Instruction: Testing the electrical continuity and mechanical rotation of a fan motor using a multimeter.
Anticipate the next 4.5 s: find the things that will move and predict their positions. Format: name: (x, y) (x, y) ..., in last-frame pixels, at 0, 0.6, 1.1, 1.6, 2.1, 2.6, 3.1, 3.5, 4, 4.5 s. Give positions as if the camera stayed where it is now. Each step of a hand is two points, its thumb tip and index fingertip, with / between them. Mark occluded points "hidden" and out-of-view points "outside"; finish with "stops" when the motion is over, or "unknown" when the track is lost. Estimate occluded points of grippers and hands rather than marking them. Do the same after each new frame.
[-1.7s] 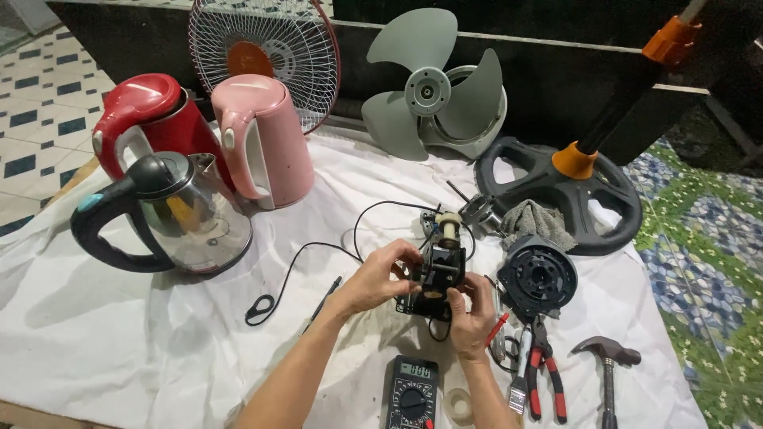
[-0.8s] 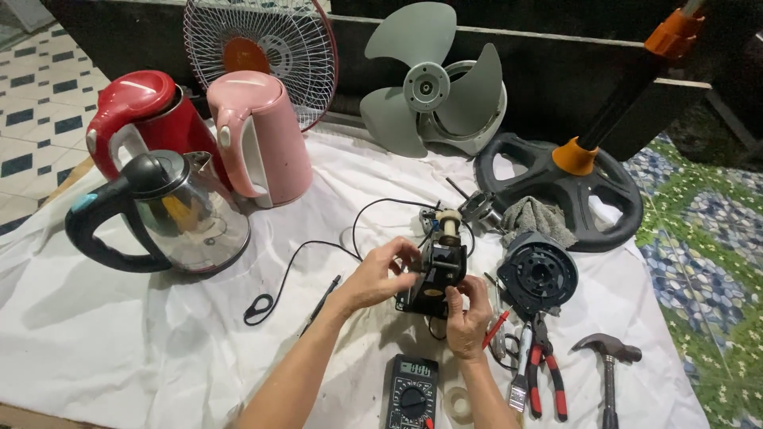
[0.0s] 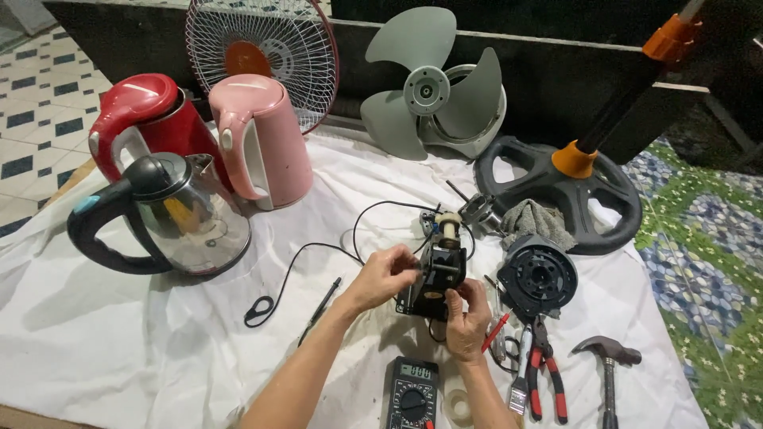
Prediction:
left hand: (415, 276)/(416, 272) (417, 261)/(407, 280) (414, 283)/(416, 258) (419, 265)/(411, 275) (417, 270)/(411, 272) (415, 283)/(419, 261) (418, 278)/(418, 244) (417, 274)/(415, 258) (422, 276)/(416, 280) (422, 288)/(416, 277)
right hand: (452, 290)/(454, 285) (453, 289)/(455, 285) (452, 289)/(455, 284) (453, 289)/(455, 286) (452, 289)/(456, 287) (453, 289)/(455, 288) (453, 289)/(455, 287) (450, 293)/(455, 282) (444, 295)/(453, 289) (425, 291)/(461, 282)

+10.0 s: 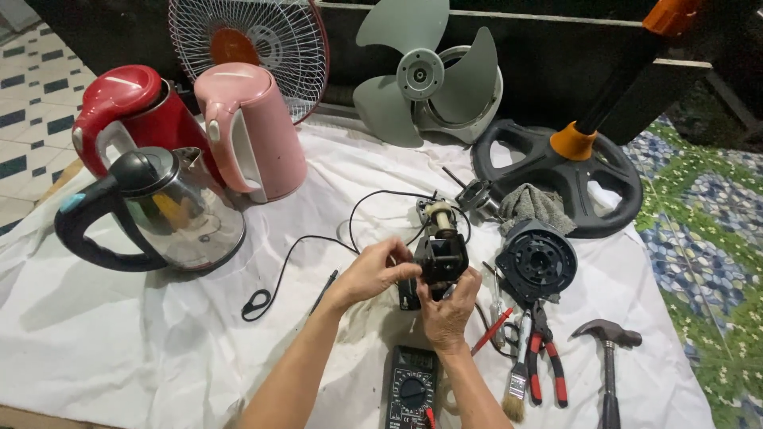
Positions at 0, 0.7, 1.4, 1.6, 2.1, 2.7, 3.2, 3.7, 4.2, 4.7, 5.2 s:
left hand: (421, 273)/(410, 263) (428, 282)/(418, 267) (421, 265)/(410, 268) (423, 285)/(419, 258) (426, 287)/(420, 262) (424, 277)/(413, 278) (432, 276)/(423, 271) (428, 276)/(423, 265) (425, 274)/(425, 270) (418, 254)/(414, 243) (420, 260)/(422, 247)
right hand: (421, 278)/(449, 277) (423, 276)/(450, 276) (423, 278)/(448, 279) (419, 277)/(448, 278) (422, 277)/(450, 278) (423, 280)/(452, 277) (425, 280)/(449, 278) (423, 280)/(450, 277) (426, 280)/(456, 274) (425, 281)/(455, 270) (426, 281)/(455, 259)

